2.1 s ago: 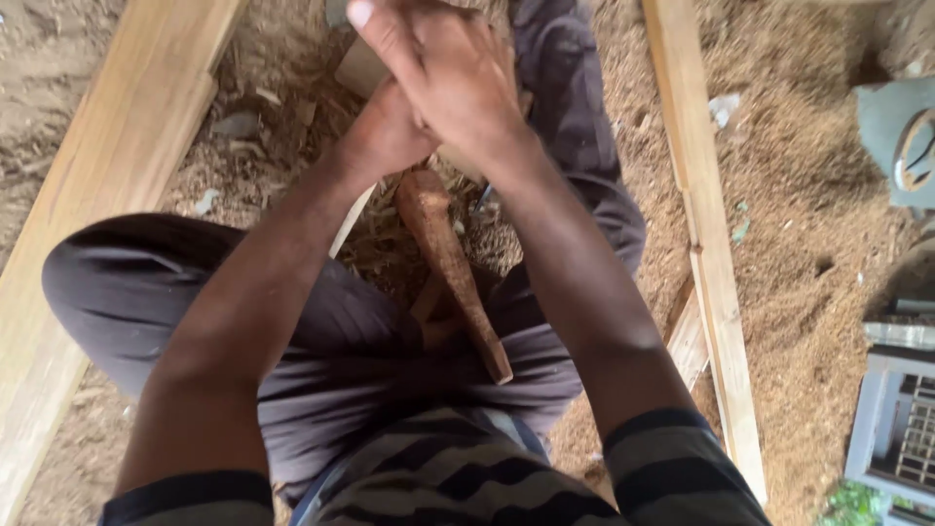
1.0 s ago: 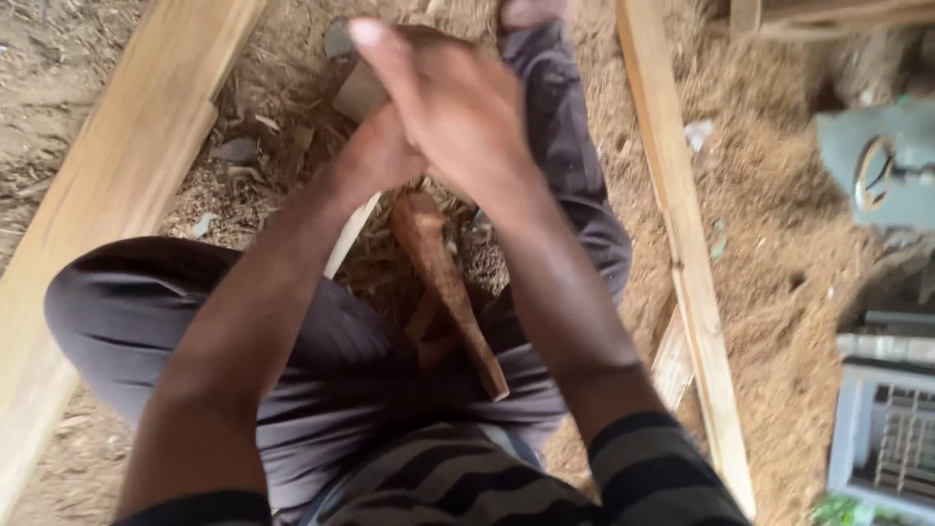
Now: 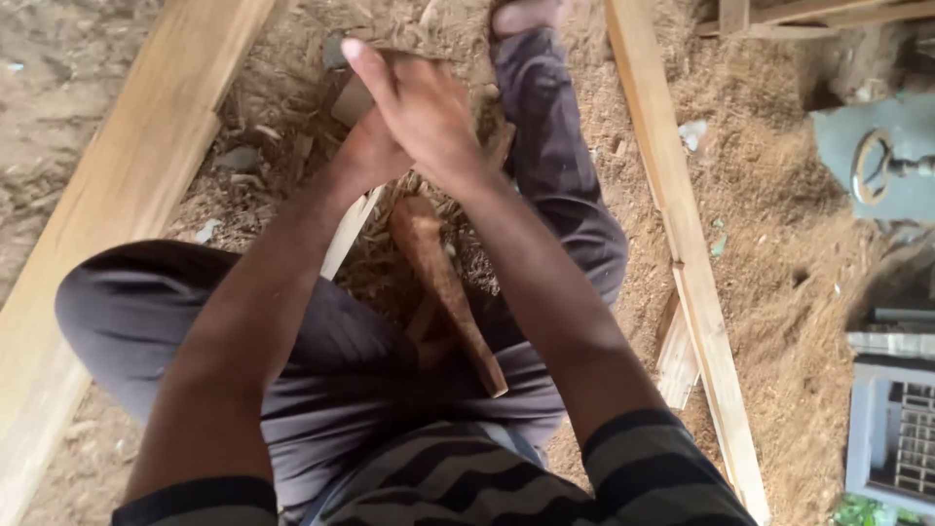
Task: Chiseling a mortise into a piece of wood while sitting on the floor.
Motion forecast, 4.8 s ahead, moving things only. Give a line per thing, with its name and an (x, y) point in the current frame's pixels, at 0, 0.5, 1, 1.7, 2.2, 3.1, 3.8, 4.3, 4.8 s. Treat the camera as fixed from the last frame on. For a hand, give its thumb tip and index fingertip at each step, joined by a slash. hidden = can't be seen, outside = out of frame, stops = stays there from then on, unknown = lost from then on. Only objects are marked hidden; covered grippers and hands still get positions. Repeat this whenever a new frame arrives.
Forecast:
chisel with slim pale handle: hidden (347, 83) hidden hidden (380, 145) hidden hidden hidden hidden
left hand: (435, 135)/(433, 123) (400, 97)/(375, 100) (439, 143)/(435, 139) (410, 134)/(411, 123) (412, 147)/(407, 144) (408, 157)/(405, 149) (424, 157)/(418, 139) (397, 162)/(397, 160) (399, 169)/(400, 156)
right hand: (360, 60)/(386, 110) (547, 69)/(467, 67) (338, 81)/(368, 115) (322, 82)/(363, 122) (360, 78)/(386, 120) (328, 102)/(352, 118) (318, 73)/(339, 76) (298, 137)/(347, 161) (288, 98)/(337, 133)

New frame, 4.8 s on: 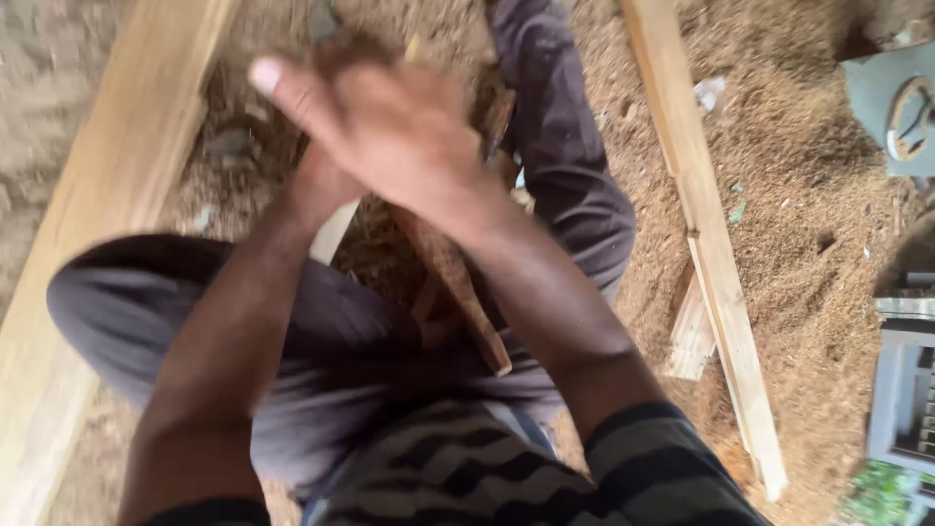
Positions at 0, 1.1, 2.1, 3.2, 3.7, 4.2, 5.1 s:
chisel with slim pale handle: hidden hidden hidden hidden (397, 82) (399, 63) (410, 79)
left hand: (407, 142)/(408, 128) (445, 144)/(449, 126) (405, 124)/(413, 119) (430, 99)/(424, 82) (445, 93)/(419, 89) (449, 76)/(424, 69) (441, 71)/(435, 57)
right hand: (276, 70)/(337, 106) (332, 64)/(373, 79) (300, 61)/(342, 105) (334, 47)/(356, 53) (483, 136)/(474, 117) (488, 153)/(476, 140) (421, 184)/(436, 134)

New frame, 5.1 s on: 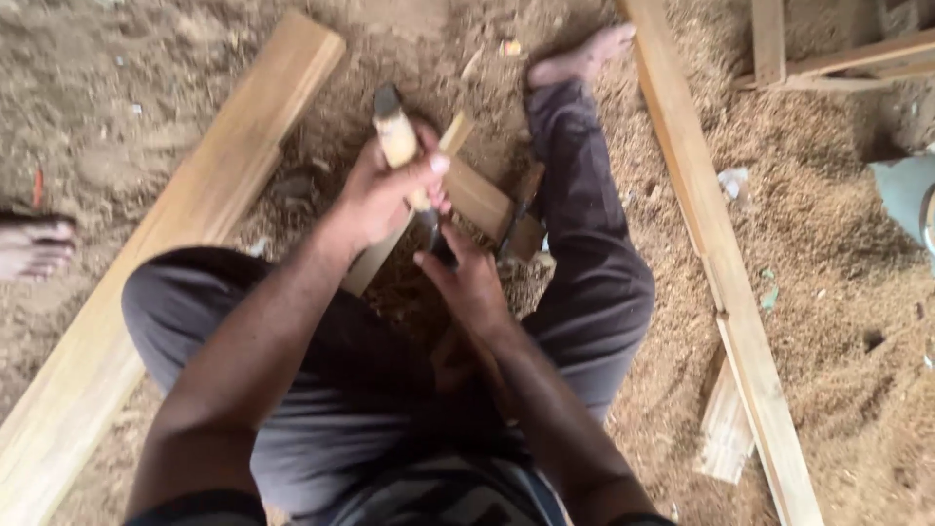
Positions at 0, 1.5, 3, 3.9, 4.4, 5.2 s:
chisel with slim pale handle: (409, 168) (417, 171) (422, 185) (430, 163) (452, 175) (470, 185)
left hand: (436, 164)/(433, 153) (454, 180)/(441, 171) (448, 197)/(447, 166) (467, 177)/(449, 170) (442, 175)/(445, 145) (189, 267)/(136, 233)
right hand: (416, 259)/(436, 216) (479, 196)/(489, 153) (376, 117)/(412, 155) (452, 74)/(423, 76) (361, 123)/(391, 127) (466, 219)/(470, 218)

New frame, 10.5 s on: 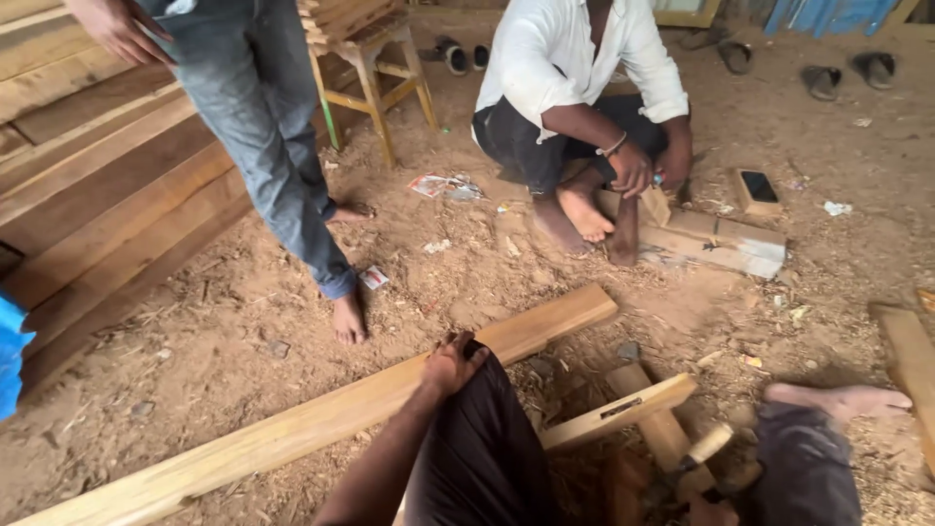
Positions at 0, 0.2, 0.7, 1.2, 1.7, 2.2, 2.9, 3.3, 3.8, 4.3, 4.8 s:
chisel with slim pale handle: hidden (702, 449) (683, 482) stops
chisel with thick brown handle: hidden hidden (594, 400) (601, 374) (619, 394) (605, 403) (615, 399) (615, 399) (612, 405) (617, 406) (622, 407)
narrow wood piece with mortise: (617, 413) (617, 413) (617, 413) (624, 449) (604, 461) stops
left hand: (487, 351)/(470, 332) (492, 371)/(475, 352) (620, 384)/(607, 381) (633, 387)/(623, 375) (650, 413)/(636, 407) (637, 406)/(627, 405) (644, 412)/(639, 404) (645, 413)/(639, 405) (644, 422)/(644, 406) (645, 430)/(646, 417) (622, 450)/(635, 448)

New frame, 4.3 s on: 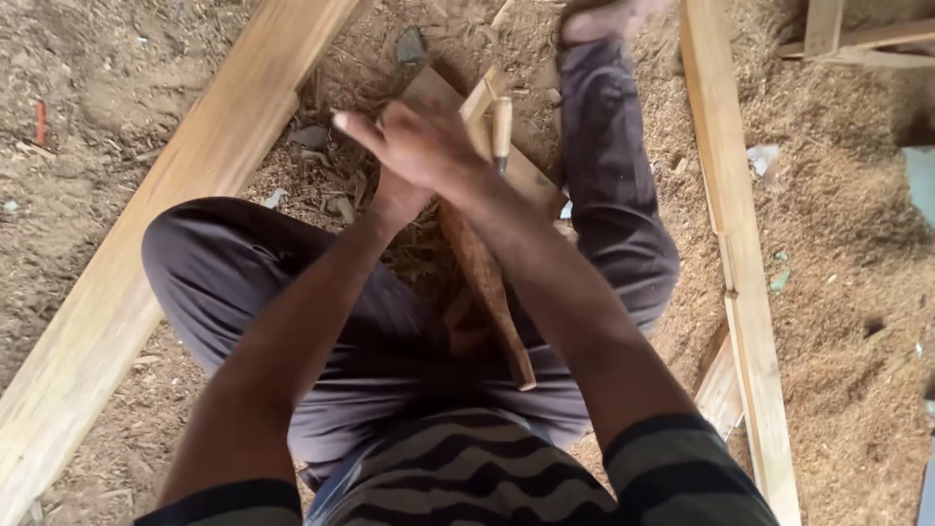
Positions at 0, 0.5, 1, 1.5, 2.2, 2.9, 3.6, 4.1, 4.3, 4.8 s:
chisel with thick brown handle: (416, 131) (423, 130) (429, 130) hidden hidden (397, 141) (381, 133) (428, 154) hidden hidden
narrow wood piece with mortise: (478, 99) (478, 99) (478, 99) (478, 99) (478, 99) (435, 148) (478, 106) stops
left hand: (452, 143)/(449, 122) (428, 156)/(440, 145) (468, 139)/(451, 132) (472, 170)/(469, 152) (449, 161)/(450, 152) (445, 145)/(434, 136) (432, 138)/(410, 129) (470, 168)/(457, 139) (471, 179)/(463, 153) (459, 188)/(458, 166)
right hand: (348, 123)/(399, 150) (373, 128)/(400, 145) (521, 61)/(457, 58) (381, 99)/(407, 118) (386, 98)/(414, 138) (473, 107)/(476, 90) (503, 78)/(515, 65) (408, 79)/(417, 77) (353, 120)/(409, 149) (340, 142)/(398, 173)

